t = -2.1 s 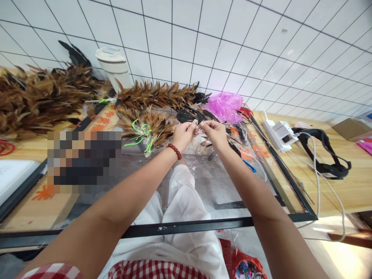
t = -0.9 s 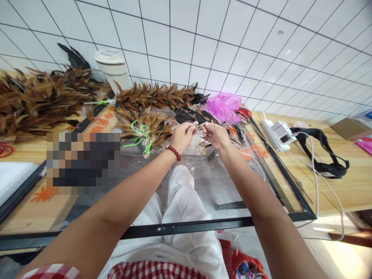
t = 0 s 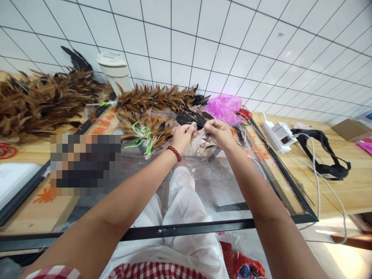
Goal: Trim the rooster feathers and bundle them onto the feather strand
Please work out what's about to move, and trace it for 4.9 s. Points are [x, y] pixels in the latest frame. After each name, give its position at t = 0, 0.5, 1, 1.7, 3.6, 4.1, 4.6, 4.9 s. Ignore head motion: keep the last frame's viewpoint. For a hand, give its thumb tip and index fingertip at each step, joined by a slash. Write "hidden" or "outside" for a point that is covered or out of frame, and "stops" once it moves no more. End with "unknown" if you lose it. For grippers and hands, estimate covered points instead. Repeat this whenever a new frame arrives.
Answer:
small bunch of brown feathers: [193, 131] [197, 138] [198, 141] [190, 133] stops
left hand: [196, 126]/[197, 131] [203, 129]/[202, 135] [205, 131]/[202, 137] [192, 123]/[192, 130] stops
right hand: [203, 125]/[205, 127] [201, 126]/[202, 130] [200, 127]/[201, 130] [211, 136]/[207, 138] unknown

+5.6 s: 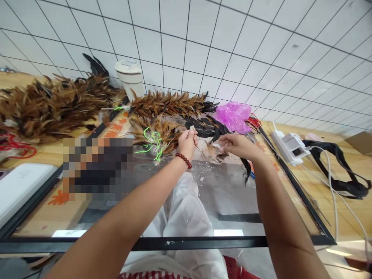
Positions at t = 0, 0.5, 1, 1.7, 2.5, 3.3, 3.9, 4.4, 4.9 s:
small bunch of brown feathers: [194, 138] [193, 136] [195, 137] [200, 146] [195, 142] [194, 141] [200, 140] [200, 141] [202, 142]
left hand: [194, 127]/[196, 134] [195, 127]/[196, 134] [196, 128]/[197, 135] [208, 135]/[207, 141] [198, 127]/[197, 134] [198, 127]/[197, 134] [202, 130]/[202, 135] [205, 132]/[203, 134] [207, 133]/[205, 139]
right hand: [220, 147]/[217, 143] [205, 116]/[202, 114] [213, 116]/[210, 117] [211, 134]/[204, 130] [220, 145]/[219, 145] [212, 144]/[213, 146] [202, 131]/[212, 129] [199, 136]/[210, 131] [204, 131]/[206, 134]

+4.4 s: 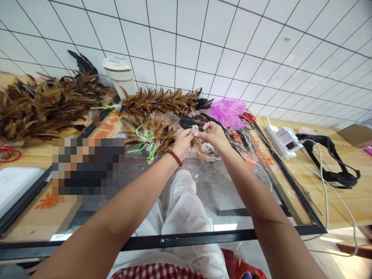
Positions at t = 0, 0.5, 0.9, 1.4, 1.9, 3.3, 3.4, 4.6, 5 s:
left hand: [199, 130]/[198, 131] [201, 130]/[200, 136] [205, 135]/[203, 140] [197, 129]/[196, 134] [200, 132]/[199, 134] [198, 129]/[197, 135] [199, 129]/[198, 135] [200, 130]/[199, 136] [201, 131]/[201, 138]
right hand: [193, 134]/[204, 129] [197, 128]/[200, 131] [200, 131]/[200, 132] [209, 146]/[210, 146] [202, 134]/[200, 135] [223, 154]/[222, 154] [220, 151]/[220, 152] [208, 131]/[209, 134] [208, 131]/[206, 133]

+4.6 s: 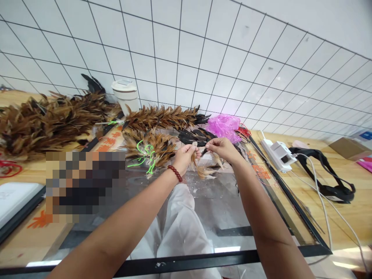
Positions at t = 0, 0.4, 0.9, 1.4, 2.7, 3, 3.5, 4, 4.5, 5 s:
left hand: [198, 145]/[198, 150] [200, 146]/[199, 152] [202, 147]/[200, 154] [200, 147]/[198, 153] [196, 143]/[196, 149] [195, 144]/[195, 149] [197, 144]/[196, 150] [201, 147]/[199, 151] [206, 151]/[203, 156] [197, 144]/[196, 150]
right hand: [207, 146]/[207, 148] [207, 146]/[204, 148] [205, 143]/[204, 144] [222, 166]/[219, 166] [211, 178]/[211, 177] [210, 155]/[207, 156] [207, 152]/[204, 152] [203, 159]/[199, 155] [206, 152]/[206, 152] [219, 172]/[220, 171]

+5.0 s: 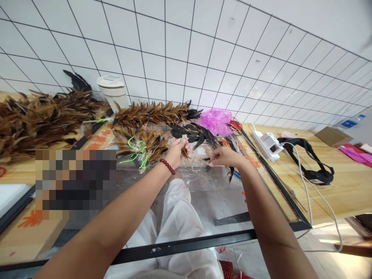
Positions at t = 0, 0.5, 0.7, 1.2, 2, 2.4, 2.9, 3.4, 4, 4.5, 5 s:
small bunch of brown feathers: [185, 149] [198, 155] [198, 152] [194, 150] [198, 155] [191, 152] [196, 151] [193, 159] [198, 157] [187, 152] [187, 151]
left hand: [188, 138]/[187, 144] [202, 150]/[200, 156] [202, 146]/[200, 152] [198, 142]/[196, 149] [202, 147]/[200, 153] [195, 140]/[194, 147] [200, 145]/[198, 153] [204, 148]/[200, 155] [203, 144]/[201, 151] [190, 137]/[189, 144] [189, 137]/[188, 144]
right hand: [211, 164]/[212, 163] [208, 154]/[205, 157] [205, 150]/[204, 152] [213, 144]/[213, 146] [205, 153]/[202, 155] [203, 146]/[202, 142] [204, 147]/[201, 149] [205, 146]/[199, 142] [209, 140]/[207, 142] [215, 148]/[214, 150] [216, 148]/[216, 146]

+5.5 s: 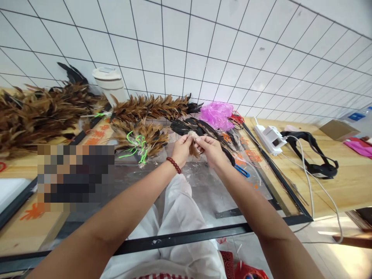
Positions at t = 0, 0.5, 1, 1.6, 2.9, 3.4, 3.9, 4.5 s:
small bunch of brown feathers: [193, 145] [192, 144] [182, 144] [181, 143] [184, 144] [189, 146] [189, 143] [196, 147]
left hand: [195, 135]/[194, 140] [197, 133]/[197, 139] [181, 131]/[183, 138] [179, 131]/[182, 137] [185, 132]/[186, 139] [193, 133]/[196, 139] unknown
right hand: [197, 138]/[197, 144] [194, 143]/[196, 148] [217, 144]/[215, 144] [220, 140]/[215, 142] [206, 140]/[204, 142] [193, 141]/[194, 146] [192, 142]/[196, 142] [198, 139]/[199, 141]

